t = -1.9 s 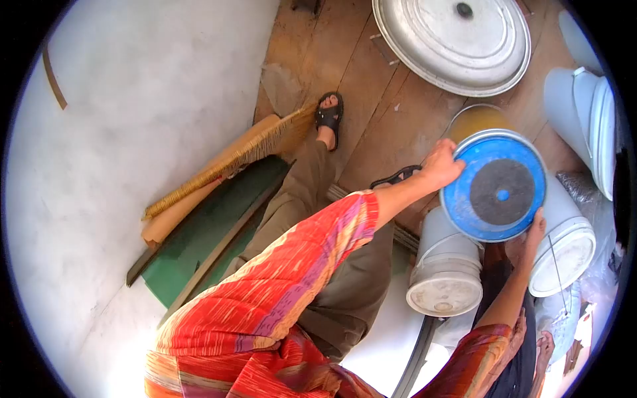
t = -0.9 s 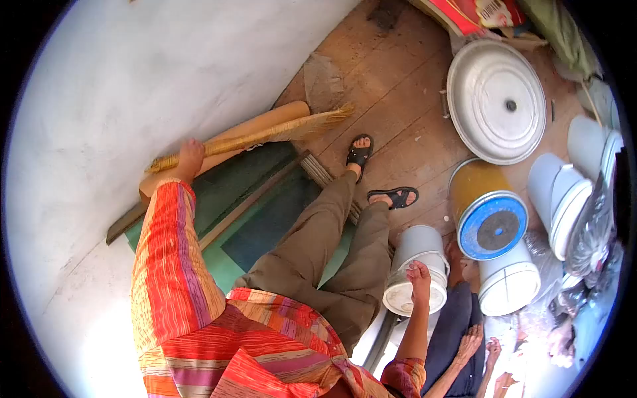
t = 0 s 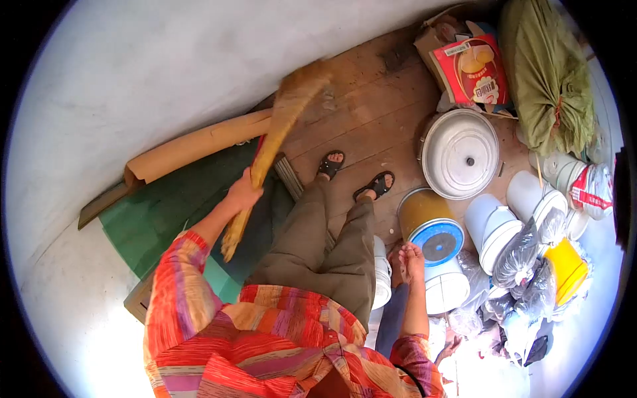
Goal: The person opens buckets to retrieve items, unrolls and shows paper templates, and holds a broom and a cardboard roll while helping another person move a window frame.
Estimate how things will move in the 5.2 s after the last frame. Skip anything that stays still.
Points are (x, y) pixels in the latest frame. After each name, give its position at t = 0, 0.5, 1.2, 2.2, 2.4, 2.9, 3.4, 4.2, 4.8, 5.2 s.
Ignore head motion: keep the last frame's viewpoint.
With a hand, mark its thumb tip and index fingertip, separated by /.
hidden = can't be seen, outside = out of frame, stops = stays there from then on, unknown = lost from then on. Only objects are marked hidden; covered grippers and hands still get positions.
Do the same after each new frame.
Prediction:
straw broom: (271, 147) (337, 214) (346, 205) (293, 149) (318, 177) (296, 215) (266, 241) (335, 217) (283, 159) (310, 134)
brown cardboard roll: (204, 142) (204, 142) (204, 142) (204, 142) (204, 142) (204, 142) (204, 142) (238, 117) (329, 28) (348, 11)
left hand: (258, 191)/(250, 167) (291, 253)/(294, 222) (306, 232)/(308, 204) (295, 176)/(281, 155) (307, 215)/(297, 191) (320, 228)/(322, 228) (290, 245)/(300, 243) (353, 217)/(361, 206) (302, 156)/(310, 147) (339, 132)/(340, 127)
right hand: (409, 246)/(407, 243) (429, 254)/(427, 251) (415, 256)/(413, 253) (422, 256)/(419, 252) (425, 252)/(423, 249) (457, 212)/(454, 203) (162, 181)/(150, 172) (203, 160)/(198, 149) (304, 54)/(297, 41) (341, 18)/(337, 7)

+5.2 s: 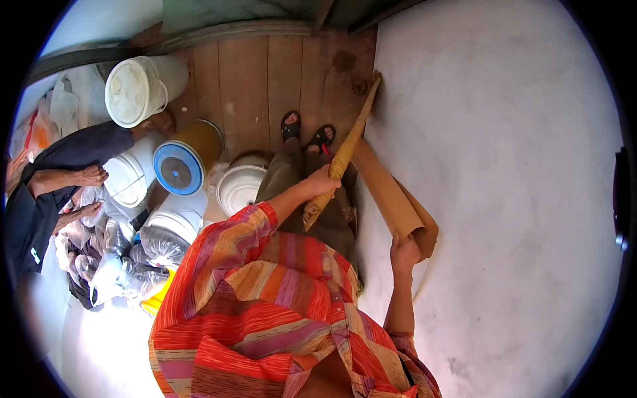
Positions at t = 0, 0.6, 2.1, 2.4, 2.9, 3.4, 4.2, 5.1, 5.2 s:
straw broom: (345, 151) (336, 155) (312, 149) (315, 131) (292, 159) (295, 133) (258, 158) (251, 155) (252, 161)
brown cardboard roll: (393, 201) (395, 191) (401, 183) (403, 182) (403, 177) stops
left hand: (340, 183)/(337, 172) (330, 180)/(328, 176) (311, 186)/(302, 163) (312, 152)/(313, 139) (288, 203)/(282, 179) (293, 154)/(292, 143) (258, 194)/(253, 182) (254, 190)/(256, 175) (255, 206)/(255, 188)
right hand: (395, 235)/(401, 233) (395, 222)/(400, 220) (397, 218)/(405, 215) (396, 214)/(406, 209) (398, 204)/(405, 201) (397, 205)/(405, 199) (401, 206)/(409, 200) (401, 205)/(408, 196) (401, 203)/(407, 195)

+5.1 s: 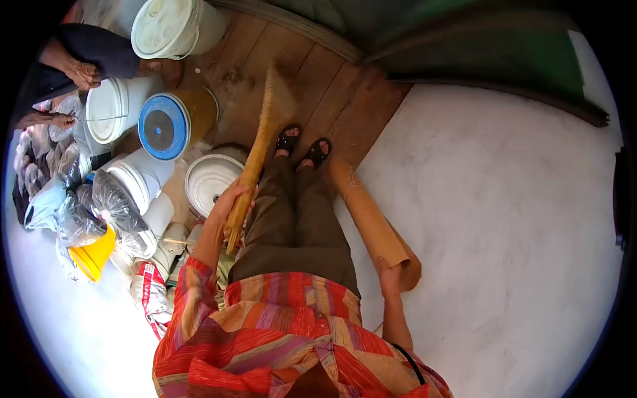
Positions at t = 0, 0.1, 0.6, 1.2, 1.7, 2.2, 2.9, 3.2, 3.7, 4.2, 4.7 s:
straw broom: (259, 151) (260, 158) (310, 173) (339, 182) (267, 194) (244, 198) (265, 193) (317, 195) (275, 202) (242, 199) (279, 191)
brown cardboard roll: (376, 225) (375, 229) (366, 235) (358, 228) (369, 224) (374, 228) stops
left hand: (247, 189)/(253, 174) (244, 207)/(248, 188) (286, 194)/(290, 180) (305, 223)/(301, 192) (257, 239)/(254, 208) (245, 248)/(238, 220) (248, 225)/(253, 201) (291, 234)/(293, 204) (266, 233)/(262, 205) (248, 227)/(244, 210) (279, 213)/(280, 203)
right hand: (382, 258)/(389, 252) (383, 256)/(388, 250) (370, 269)/(373, 267) (375, 271)/(379, 270) (407, 263)/(421, 256) outside (305, 199)/(278, 144) (379, 219)/(382, 206) (398, 206)/(396, 193) (401, 202)/(399, 187) (388, 224)/(386, 212)

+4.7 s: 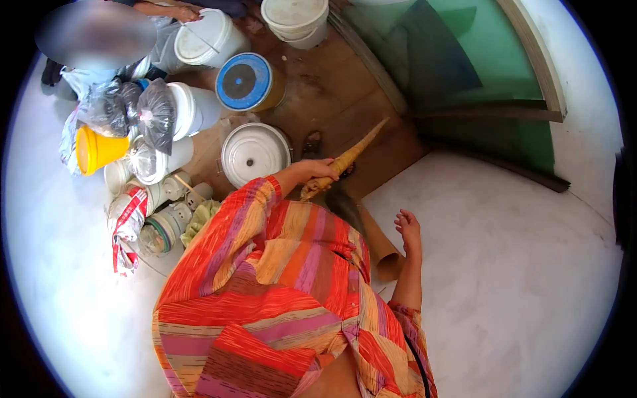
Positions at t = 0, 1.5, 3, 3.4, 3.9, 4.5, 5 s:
straw broom: (344, 161) (277, 79) (304, 126) (313, 135) (339, 160) (256, 73) hidden
left hand: (340, 174)/(337, 172) (264, 91)/(270, 95) (288, 140)/(293, 141) (297, 150)/(298, 151) (303, 184)/(314, 162) (109, 224)/(98, 202) (79, 179)/(52, 130)
right hand: (402, 216)/(401, 211) (375, 194)/(373, 191) (383, 203)/(381, 200) (443, 197)/(442, 190) (457, 202)/(457, 195) (387, 174)/(385, 162) (393, 169)/(389, 154)

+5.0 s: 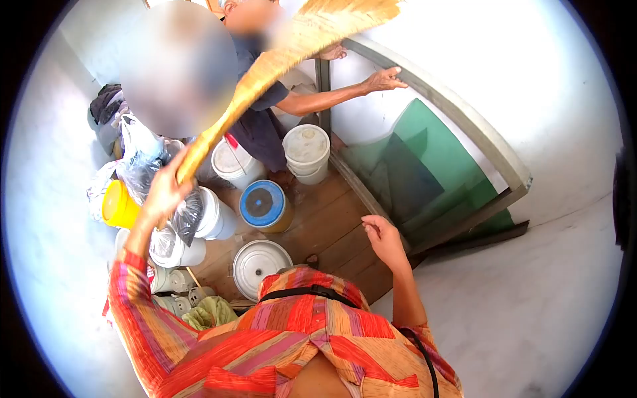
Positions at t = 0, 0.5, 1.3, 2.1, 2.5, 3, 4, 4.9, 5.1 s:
straw broom: (254, 85) (270, 53) (270, 66) (343, 144) (372, 164) (379, 225) (278, 60) (338, 30) (332, 29)
left hand: (188, 184)/(186, 145) (240, 83)/(248, 66) (194, 97)/(218, 76) (197, 217)/(227, 160) (184, 236)/(223, 171) (198, 261)/(243, 212) (282, 70)/(284, 76) (312, 45)/(341, 53) (298, 20)/(328, 22)
right hand: (369, 227)/(366, 220) (404, 255)/(403, 250) (389, 257)/(389, 252) (372, 246)/(370, 243) (367, 261)/(365, 257) (377, 278)/(377, 274) (355, 155)/(373, 113) (307, 13)/outside (317, 29)/(331, 14)

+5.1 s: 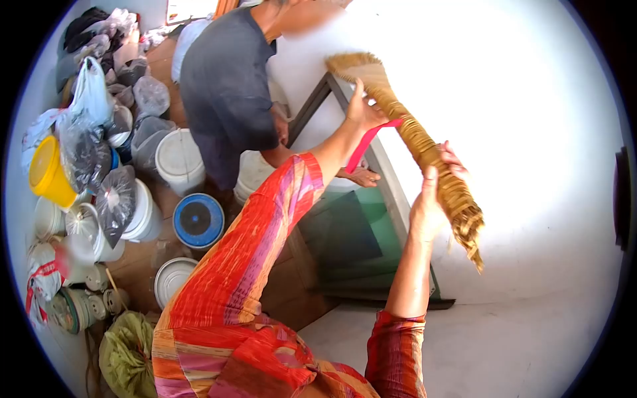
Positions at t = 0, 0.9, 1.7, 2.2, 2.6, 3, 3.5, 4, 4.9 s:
straw broom: (410, 134) (418, 253) (407, 281) outside (433, 375) outside (379, 392) (347, 342) (343, 347)
left hand: (362, 78)/(381, 92) (423, 232)/(417, 229) (407, 248)/(405, 245) outside (441, 340)/(442, 346) outside (376, 381)/(372, 386) (335, 328)/(336, 333) (333, 335)/(333, 338)
right hand: (430, 166)/(455, 166) (452, 355)/(467, 348) (414, 366)/(429, 363) unknown

